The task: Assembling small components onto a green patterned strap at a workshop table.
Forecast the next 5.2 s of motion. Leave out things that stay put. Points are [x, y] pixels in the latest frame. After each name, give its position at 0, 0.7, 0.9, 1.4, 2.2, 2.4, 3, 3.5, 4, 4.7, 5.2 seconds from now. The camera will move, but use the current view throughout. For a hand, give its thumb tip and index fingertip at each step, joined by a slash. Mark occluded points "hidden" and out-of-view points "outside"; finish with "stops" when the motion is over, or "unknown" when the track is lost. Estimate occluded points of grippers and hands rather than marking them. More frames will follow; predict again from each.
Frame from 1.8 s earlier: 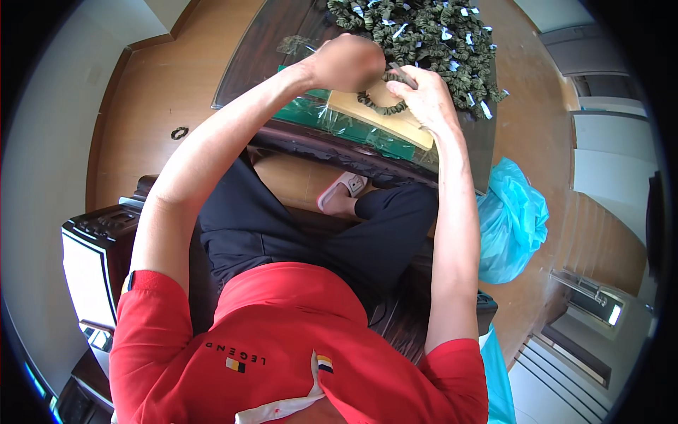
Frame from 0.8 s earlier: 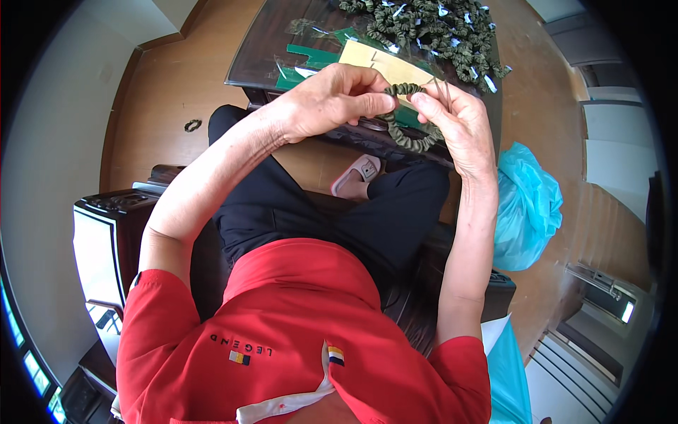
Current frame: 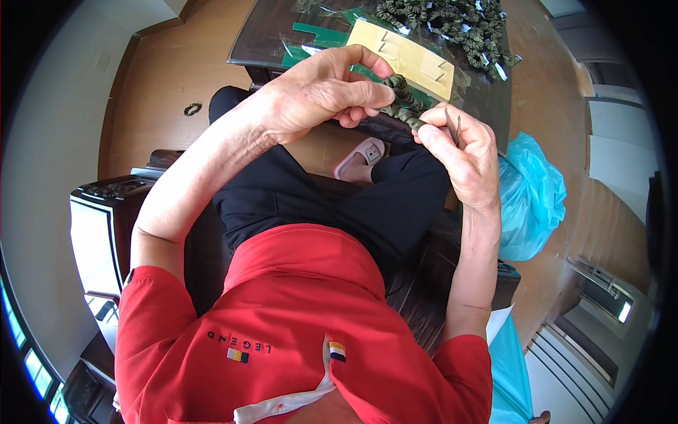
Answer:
olive green scrunchie: [404, 103] [410, 125] [406, 130] [397, 118] [398, 133] [401, 136] [395, 135] [222, 51] hidden hidden hidden
olive green scrunchie with white tag: hidden hidden hidden hidden hidden hidden hidden hidden [436, 35] [480, 92] [471, 142]
metal tweezers: [453, 128] [466, 132] [465, 129] [456, 128] [439, 119] [451, 117] [441, 123] [437, 63] [432, 33] [494, 78] [498, 147]
left hand: [389, 93]/[392, 78] [398, 119]/[403, 102] [393, 136]/[397, 124] [395, 126]/[392, 115] [397, 108]/[397, 120] [401, 112]/[406, 125] [398, 116]/[403, 131] [228, 59]/[224, 56] [270, 11]/[272, 4] [458, 71]/[456, 61] [456, 132]/[458, 117]
right hand: [420, 133]/[421, 135] [434, 141]/[430, 144] [430, 142]/[424, 146] [426, 134]/[414, 130] [413, 124]/[412, 135] [418, 118]/[415, 121] [413, 126]/[414, 123] [438, 97]/[429, 93] [429, 38]/[434, 50] [480, 83]/[486, 100] [478, 154]/[477, 161]

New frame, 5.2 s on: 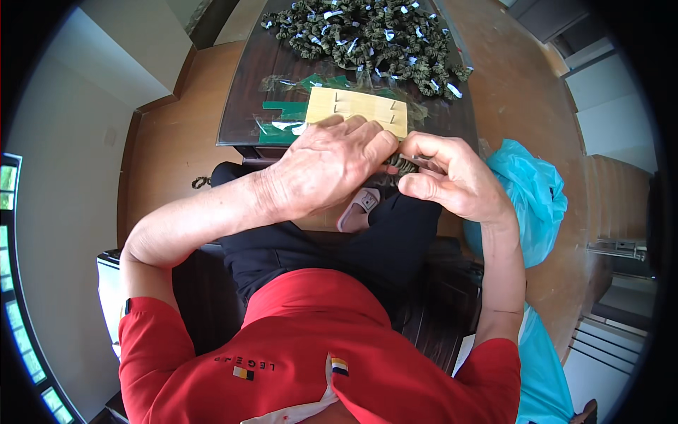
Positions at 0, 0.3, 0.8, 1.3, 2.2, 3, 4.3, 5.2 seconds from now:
olive green scrunchie with white tag: [398, 169] [421, 170] [382, 143] [370, 141] [370, 155] [395, 153] [369, 189] [380, 197]
metal tweezers: [426, 163] [513, 143] [431, 134] [443, 151] hidden [454, 164] hidden hidden
left hand: [384, 164]/[379, 151] [379, 188]/[365, 171] [375, 161]/[361, 145] [353, 130]/[347, 115] [371, 130]/[372, 133] [375, 184]/[372, 168] [356, 186]/[358, 175] [367, 188]/[369, 175]
right hand: [406, 178]/[410, 183] [451, 157]/[438, 168] [388, 163]/[382, 164] [402, 170]/[390, 162] [400, 153]/[385, 139] [407, 155]/[403, 155] [375, 189]/[373, 173] [383, 189]/[384, 193]

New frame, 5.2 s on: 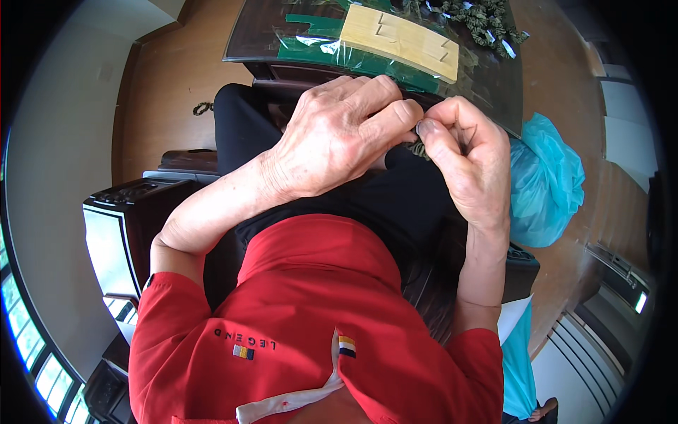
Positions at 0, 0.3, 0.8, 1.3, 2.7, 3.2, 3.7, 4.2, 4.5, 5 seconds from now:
olive green scrunchie with white tag: [416, 143] [404, 152] [412, 149] [385, 138] [381, 147] [404, 121] [400, 50] [381, 38] [380, 33] [393, 41]
metal tweezers: hidden [469, 134] [464, 131] [423, 121] [397, 135] [451, 116] [465, 52] [412, 28] [412, 14] [437, 44]
left hand: [401, 129]/[407, 114] [402, 143]/[402, 130] [400, 137]/[399, 130] [384, 127]/[388, 120] [382, 149]/[388, 138] [402, 153]/[413, 132] [369, 50]/[367, 42] [358, 32]/[356, 27] [356, 28]/[359, 28] [360, 36]/[357, 30]
right hand: [421, 134]/[422, 140] [414, 133]/[417, 144] [409, 133]/[412, 139] [405, 133]/[403, 129] [406, 148]/[402, 136] [421, 116]/[410, 117] [419, 54]/[415, 47] [402, 40]/[403, 40] [399, 25]/[400, 32] [430, 52]/[433, 55]

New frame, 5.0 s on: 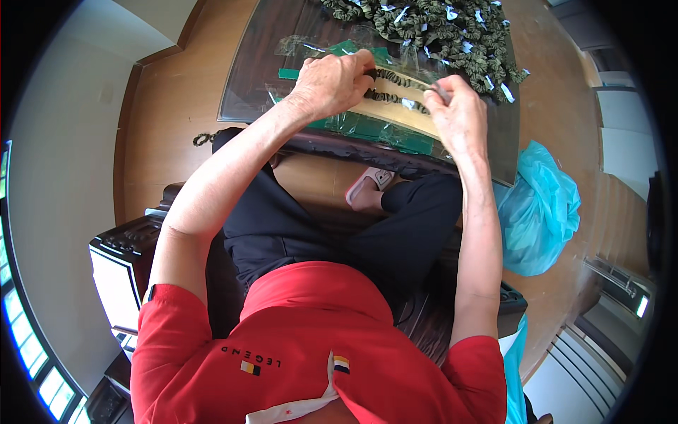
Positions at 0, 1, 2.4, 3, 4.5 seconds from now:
olive green scrunchie with white tag: [394, 90] [408, 101] [405, 103] [411, 105] [411, 105]
metal tweezers: [439, 92] [463, 98] [461, 106] [489, 102] [414, 113]
left hand: [361, 85]/[357, 76] [356, 85]/[354, 77] [362, 81]/[358, 75] [359, 67]/[357, 60] [392, 112]/[391, 104]
right hand: [431, 101]/[434, 103] [444, 112]/[444, 113] [439, 115]/[441, 116] [467, 103]/[464, 106] [420, 121]/[417, 112]

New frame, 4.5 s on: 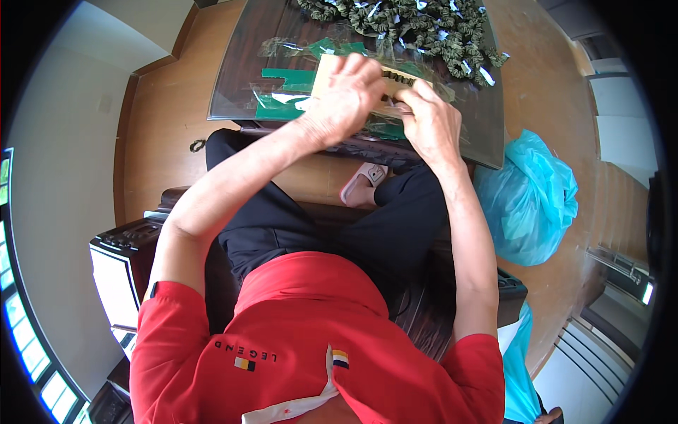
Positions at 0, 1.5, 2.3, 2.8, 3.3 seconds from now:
right hand: [404, 109]/[400, 100] [402, 122]/[401, 113] [409, 122]/[406, 119] [397, 108]/[398, 102] [396, 104]/[398, 103]

